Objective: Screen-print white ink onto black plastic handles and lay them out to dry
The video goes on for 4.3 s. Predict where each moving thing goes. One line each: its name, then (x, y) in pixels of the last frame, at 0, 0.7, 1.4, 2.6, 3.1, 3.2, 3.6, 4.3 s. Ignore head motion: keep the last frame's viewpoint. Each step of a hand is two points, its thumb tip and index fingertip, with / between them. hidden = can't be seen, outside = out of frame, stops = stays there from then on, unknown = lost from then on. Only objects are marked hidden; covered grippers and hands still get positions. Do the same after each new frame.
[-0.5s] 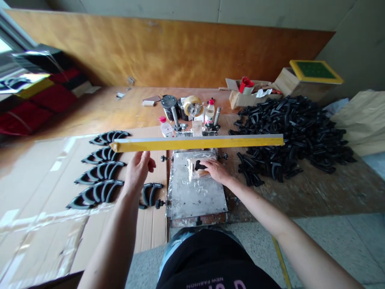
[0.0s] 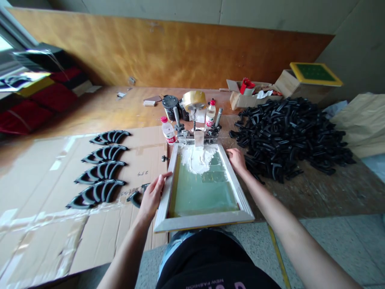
hinged screen-printing frame: (202, 184) (201, 182) (202, 174) (195, 148) (199, 144) (199, 144) (201, 184) (201, 181)
small wooden squeegee: (199, 138) (200, 165) (199, 130) (199, 130) (199, 130) (199, 130) (199, 130) (201, 164)
black plastic handle: hidden hidden hidden (243, 158) (201, 168) (198, 168) hidden hidden
left hand: (165, 176)/(171, 174) (174, 186)/(172, 179) (155, 163)/(167, 162) unknown
right hand: (226, 153)/(223, 150) (203, 167)/(203, 169) (223, 130)/(221, 127) (240, 162)/(238, 158) (202, 169)/(206, 160) (196, 177)/(194, 165) (224, 147)/(224, 141) (205, 167)/(204, 169)

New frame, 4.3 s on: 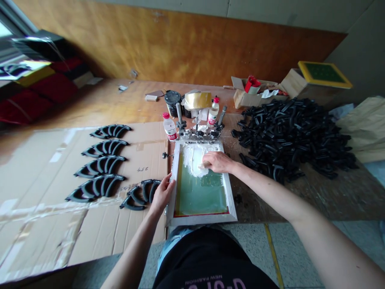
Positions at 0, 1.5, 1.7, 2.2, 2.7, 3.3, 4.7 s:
hinged screen-printing frame: (201, 180) (205, 145) (205, 145) (205, 145) (203, 182) (200, 180) (214, 132)
small wooden squeegee: (203, 164) (204, 130) (204, 130) (204, 130) (204, 130) (203, 169) (200, 125)
black plastic handle: hidden (140, 208) (137, 209) (129, 212) (121, 214) stops
black plastic handle: hidden hidden hidden (203, 167) hidden hidden (177, 191)
left hand: (175, 181)/(173, 175) (142, 205)/(151, 206) unknown
right hand: (206, 166)/(205, 168) (225, 167)/(219, 167) (242, 161)/(238, 163) (207, 169)/(204, 167) unknown

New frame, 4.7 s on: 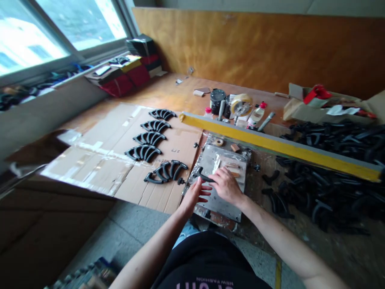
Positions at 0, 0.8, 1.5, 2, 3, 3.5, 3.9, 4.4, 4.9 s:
hinged screen-printing frame: (259, 143) (259, 143) (259, 143) (259, 143) (259, 143) (259, 143) (259, 143) (259, 143) (232, 144)
black plastic handle: (165, 172) (165, 172) (160, 178) (158, 180) (148, 177) (134, 170) stops
black plastic handle: (159, 175) (159, 175) (149, 178) (146, 183) (142, 177) (129, 168) stops
black plastic handle: (153, 179) (153, 179) (142, 180) (139, 186) (134, 176) (123, 167) stops
black plastic handle: (203, 176) (161, 180) (133, 182) (129, 191) (124, 178) (114, 167) (116, 170) stops
black plastic handle: (171, 170) (162, 167) (160, 168) (158, 169) (151, 173) (137, 169) (139, 171) (142, 174) (142, 174)
black plastic handle: hidden hidden hidden hidden hidden hidden hidden (266, 184) (225, 166)
right hand: (211, 181)/(209, 178) (160, 176)/(163, 174) (163, 175)/(167, 173) (162, 177)/(165, 175) (147, 185)/(149, 180) (129, 187)/(132, 176) (204, 170)/(201, 168) (265, 190)/(266, 189) (227, 172)/(223, 167)

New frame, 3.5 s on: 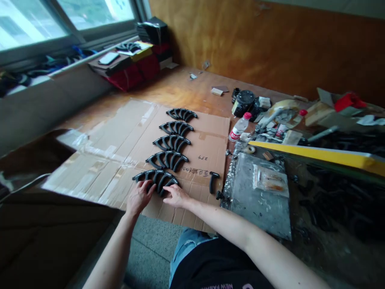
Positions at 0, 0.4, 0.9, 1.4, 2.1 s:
hinged screen-printing frame: (322, 159) (322, 159) (322, 159) (286, 158) (258, 194)
small wooden squeegee: (296, 140) (296, 140) (296, 140) (296, 140) (284, 158)
black plastic handle: (169, 182) (176, 186) (186, 193) stops
black plastic handle: (212, 181) (212, 181) (224, 182) stops
black plastic handle: hidden hidden (311, 199) (271, 180) hidden
right hand: (162, 203)/(162, 189) (253, 186)/(247, 183) (310, 205)/(311, 204) (274, 187)/(268, 181) (282, 163)/(281, 158)

